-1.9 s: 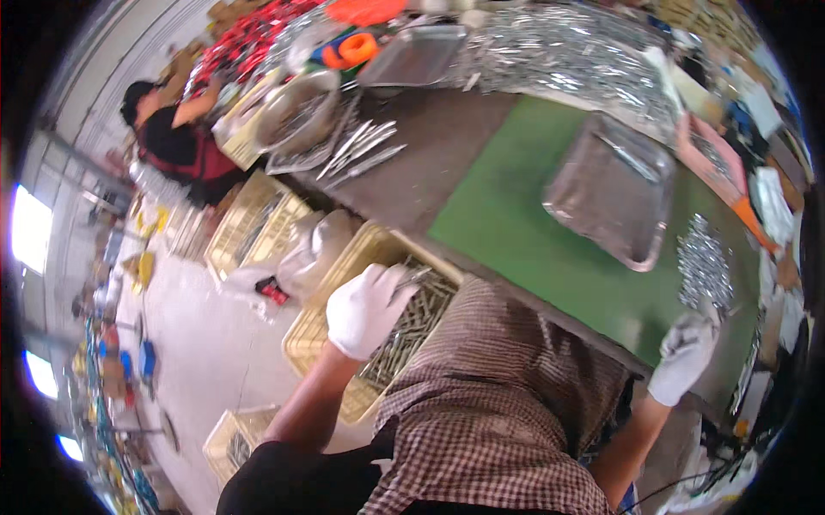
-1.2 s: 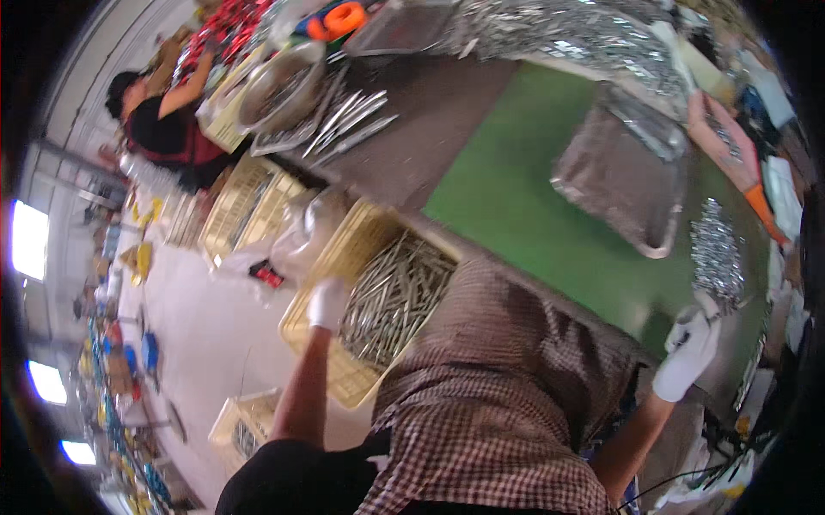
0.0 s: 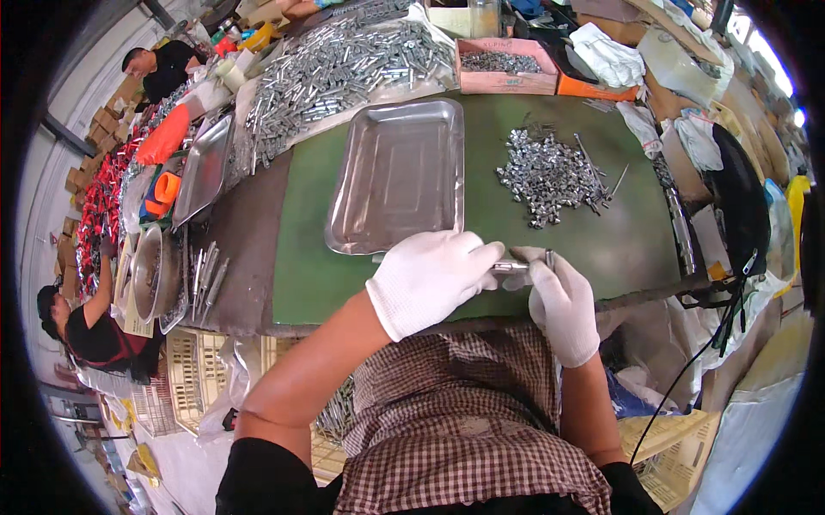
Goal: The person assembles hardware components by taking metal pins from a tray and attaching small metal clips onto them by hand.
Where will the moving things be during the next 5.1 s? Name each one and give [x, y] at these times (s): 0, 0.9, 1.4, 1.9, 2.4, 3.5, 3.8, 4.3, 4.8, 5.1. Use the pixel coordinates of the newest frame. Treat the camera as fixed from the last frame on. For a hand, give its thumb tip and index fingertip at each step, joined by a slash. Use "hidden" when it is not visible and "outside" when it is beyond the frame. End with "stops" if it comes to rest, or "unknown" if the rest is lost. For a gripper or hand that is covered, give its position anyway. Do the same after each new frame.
long silver metal pin: [500, 267] [515, 285] [528, 280] [528, 281] [528, 279] [526, 279] [524, 277] [534, 280] [412, 311] [441, 298]
short metal rod tool: [549, 260] [593, 242] [586, 220] [578, 200] [547, 281] [548, 278] [556, 277] [569, 255] [575, 264] [588, 260]
left hand: [485, 285]/[493, 255] [493, 295]/[506, 282] [511, 291]/[512, 282] [510, 290]/[513, 281] [507, 294]/[512, 279] [507, 292]/[513, 280] [512, 295]/[522, 275] [508, 294]/[526, 270] [500, 296]/[516, 274] [520, 288]/[515, 283]
right hand: [541, 260]/[520, 253] [571, 249]/[567, 243] [567, 198]/[562, 189] [571, 206]/[570, 197] [538, 285]/[542, 278] [544, 282]/[548, 275] [545, 287]/[561, 280] [549, 266]/[556, 252] [602, 234]/[569, 267] [608, 233]/[574, 268]

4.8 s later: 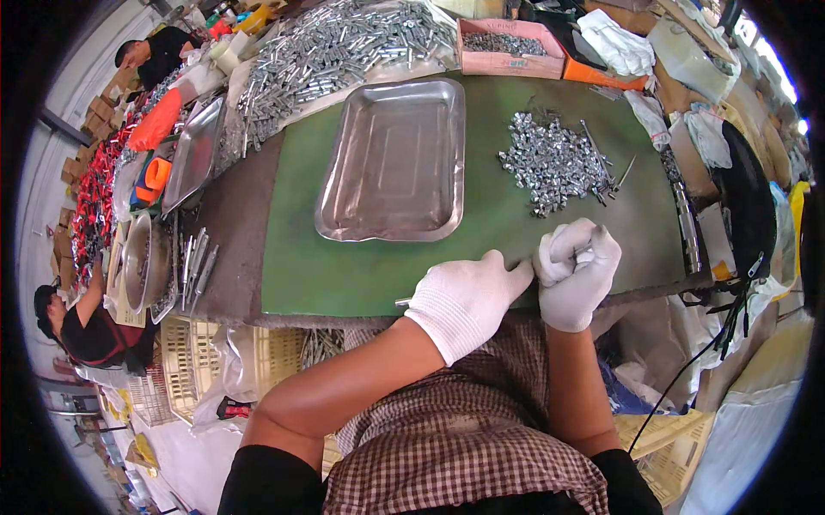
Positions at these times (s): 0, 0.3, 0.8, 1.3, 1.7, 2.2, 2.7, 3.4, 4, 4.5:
long silver metal pin: [405, 303] [436, 288] [236, 334] hidden hidden hidden hidden hidden hidden hidden
rectangular steel tray: [394, 161] [394, 161] [394, 161] [394, 161] [394, 161] [394, 161] [334, 204] [311, 209] [344, 191] [345, 188]
stained white rag: [647, 117] [647, 117] [647, 117] [647, 117] [647, 117] [645, 114] [550, 65] [496, 260] [697, 160] [649, 109]
left hand: [498, 287]/[516, 264] [519, 279]/[514, 274] [238, 343]/[230, 331] [304, 384]/[299, 377] [318, 345]/[320, 330] [393, 275]/[397, 235] [375, 282]/[385, 255] [360, 263]/[358, 239] [395, 261]/[388, 240] [398, 269]/[386, 239]
right hand: [609, 225]/[572, 260] [614, 225]/[578, 260] [598, 187]/[586, 193] [573, 184]/[558, 172] [571, 254]/[559, 243] [651, 126]/[658, 115] [571, 86]/[569, 68] [486, 275]/[491, 248] [683, 176]/[694, 160] [648, 120]/[653, 111]

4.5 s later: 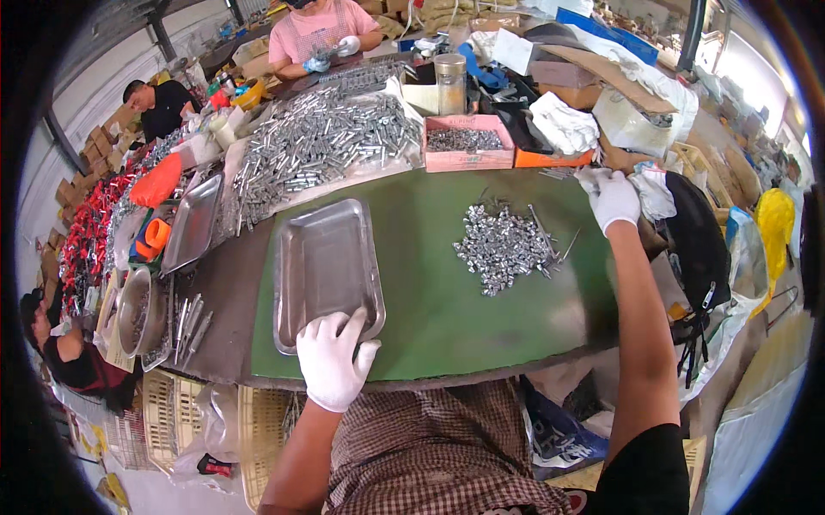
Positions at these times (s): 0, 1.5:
left hand: [370, 342]/[360, 317] [486, 223]/[489, 213]
right hand: [594, 190]/[599, 181] [506, 223]/[506, 220]

